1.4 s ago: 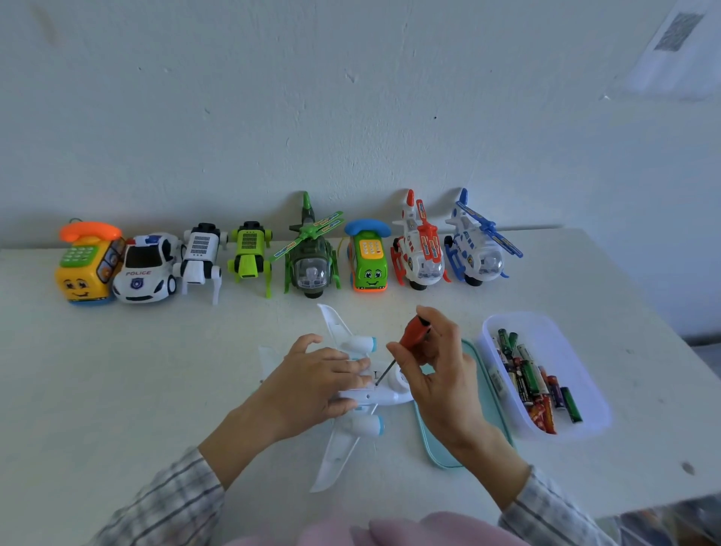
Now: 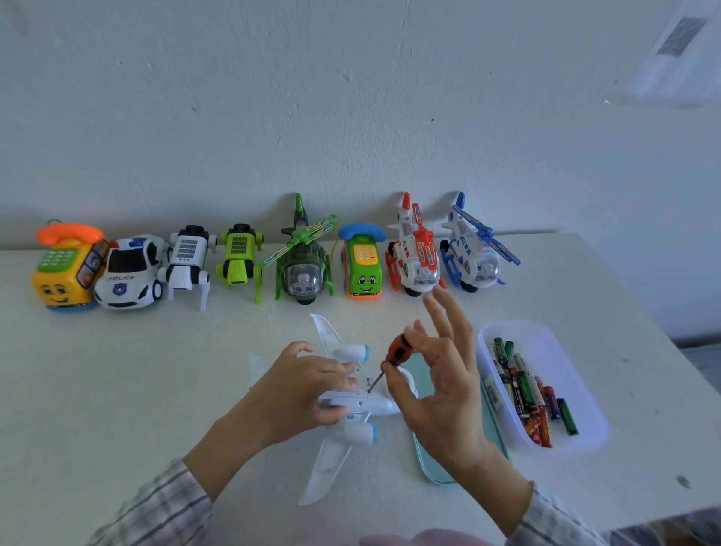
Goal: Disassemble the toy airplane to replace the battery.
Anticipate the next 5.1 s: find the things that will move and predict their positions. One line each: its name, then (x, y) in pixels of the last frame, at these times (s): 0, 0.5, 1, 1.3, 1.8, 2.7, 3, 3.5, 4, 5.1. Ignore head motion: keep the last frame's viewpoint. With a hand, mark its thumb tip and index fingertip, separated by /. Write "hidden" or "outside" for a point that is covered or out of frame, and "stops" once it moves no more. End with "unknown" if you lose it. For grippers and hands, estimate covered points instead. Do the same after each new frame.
white and blue toy airplane: (347, 399) (344, 388) (345, 385) (349, 385) (344, 381) (344, 383) (341, 386) (475, 288) (627, 259) (554, 258)
red-handled screwdriver: (393, 357) (386, 334) (384, 328) (388, 325) (381, 323) (411, 345) (439, 343) (707, 281) outside (718, 297)
left hand: (349, 411)/(355, 393) (349, 405)/(344, 335) (352, 399)/(329, 304) (348, 398)/(337, 328) (349, 403)/(337, 348) (355, 405)/(334, 353) (363, 407)/(322, 372) (521, 306)/(483, 280) outside/(643, 237) (597, 273)/(578, 260)
right hand: (384, 361)/(400, 339) (382, 343)/(396, 322) (384, 341)/(398, 324) (394, 341)/(405, 318) (375, 323)/(391, 305) (380, 342)/(386, 317) (383, 328)/(403, 313) (557, 374)/(539, 286) (695, 303)/(718, 256) (566, 264)/(567, 278)

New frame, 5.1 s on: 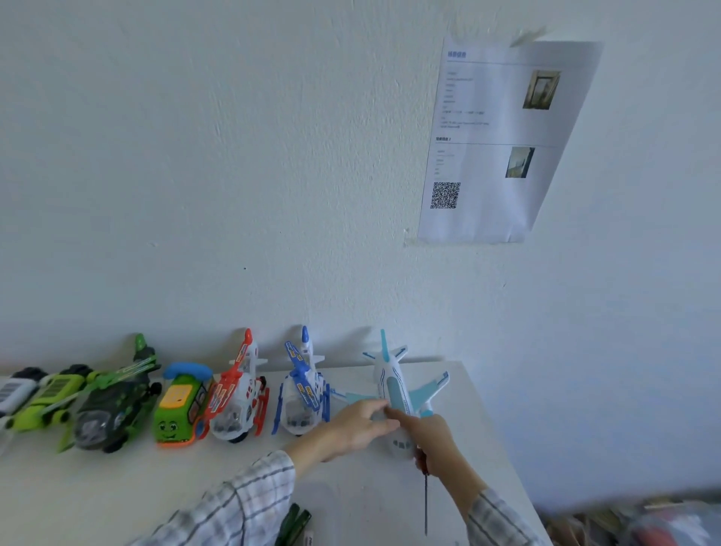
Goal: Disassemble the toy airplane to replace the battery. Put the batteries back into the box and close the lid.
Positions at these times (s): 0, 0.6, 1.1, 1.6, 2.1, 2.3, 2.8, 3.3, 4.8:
red-handled screwdriver: (425, 473) outside outside outside outside outside hidden hidden hidden
teal box lid: hidden outside outside outside (44, 484) (39, 529) outside outside (108, 525)
clear plastic box of batteries: (310, 520) (310, 520) (310, 520) outside outside outside outside outside hidden
left hand: (401, 420)/(400, 401) outside/(171, 530) outside (75, 525)/(89, 513) (31, 500)/(56, 472) outside outside outside (77, 484)/(68, 510)
right hand: (385, 407)/(398, 423) (321, 502)/(335, 471) outside (330, 527)/(336, 492) (166, 518)/(229, 519) (157, 514)/(175, 525) (173, 505)/(167, 502) (111, 490)/(121, 456) (136, 493)/(165, 450)

